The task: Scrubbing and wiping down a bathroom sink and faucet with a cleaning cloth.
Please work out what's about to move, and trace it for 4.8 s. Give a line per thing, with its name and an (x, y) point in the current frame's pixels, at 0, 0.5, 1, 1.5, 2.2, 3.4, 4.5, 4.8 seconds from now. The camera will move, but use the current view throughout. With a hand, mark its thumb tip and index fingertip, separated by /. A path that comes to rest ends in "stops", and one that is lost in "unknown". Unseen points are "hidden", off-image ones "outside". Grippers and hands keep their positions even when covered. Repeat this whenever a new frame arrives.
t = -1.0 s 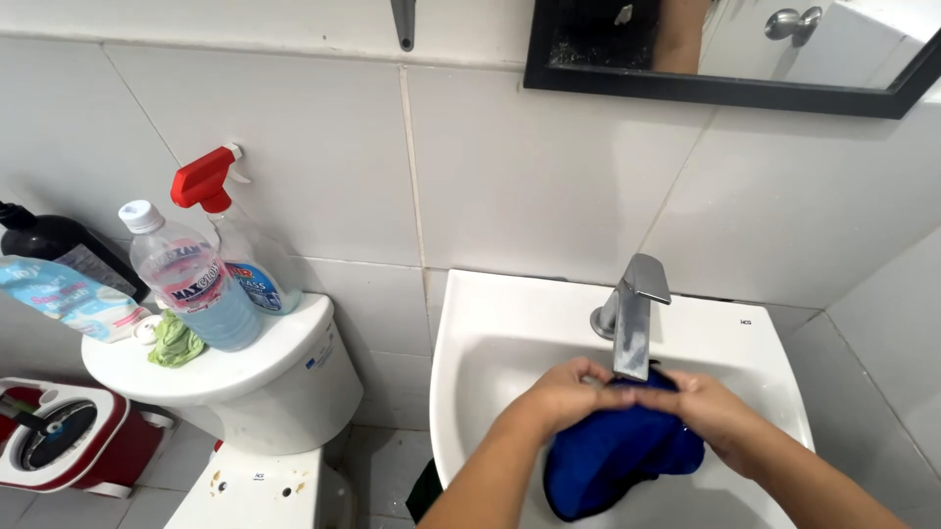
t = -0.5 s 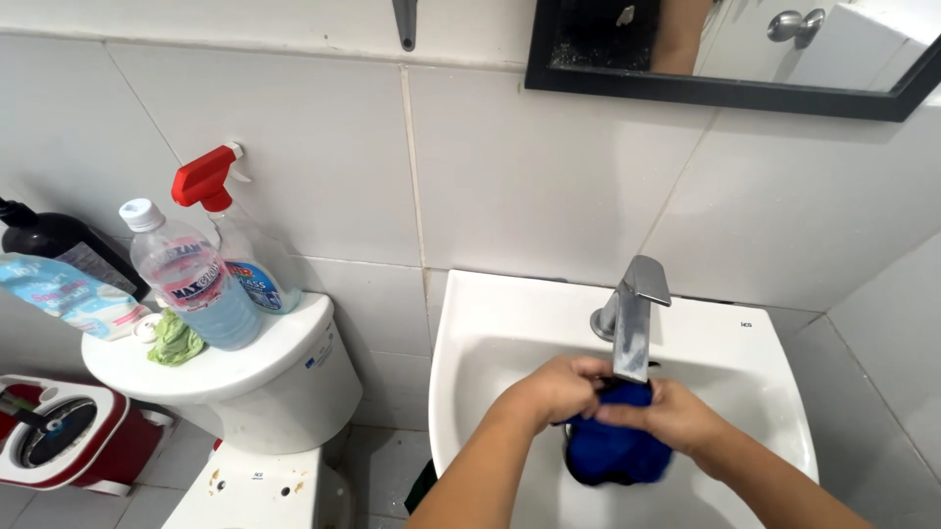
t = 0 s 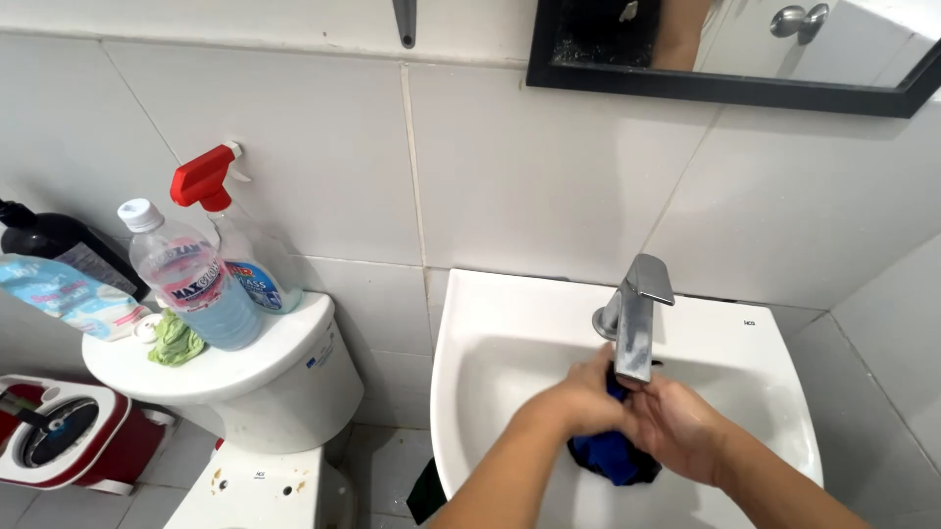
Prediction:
blue and black cleaning cloth: (612, 450) (604, 430) (592, 374) (589, 385) (560, 389) (599, 397) (605, 386) (611, 418)
left hand: (638, 420)/(613, 353) (604, 345)/(593, 343) (565, 267)/(555, 261) (527, 246)/(523, 248) (640, 450)/(605, 376) (613, 395)/(587, 363) (598, 398)/(565, 350) (593, 338)/(570, 272)
right hand: (629, 375)/(598, 389) (572, 416)/(571, 404) (578, 418)/(578, 417) (583, 441)/(589, 457) (599, 363)/(568, 398) (599, 412)/(608, 391) (588, 389)/(578, 358) (581, 361)/(580, 384)

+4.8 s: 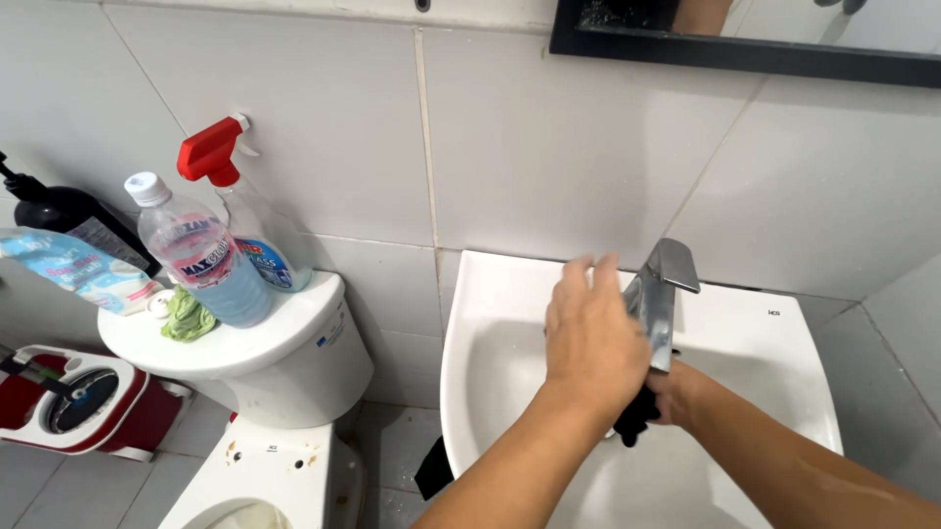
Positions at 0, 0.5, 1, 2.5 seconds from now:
blue and black cleaning cloth: (635, 411) (661, 420) (665, 420) (760, 450)
chrome faucet lever handle: (676, 264) (679, 259) (677, 260) (681, 287)
left hand: (626, 330)/(603, 260) (674, 333)/(689, 268) (660, 337)/(687, 266) (638, 416)/(683, 378)
right hand: (605, 352)/(603, 375) (617, 349)/(606, 366) (618, 357)/(615, 380) (685, 424)/(679, 438)

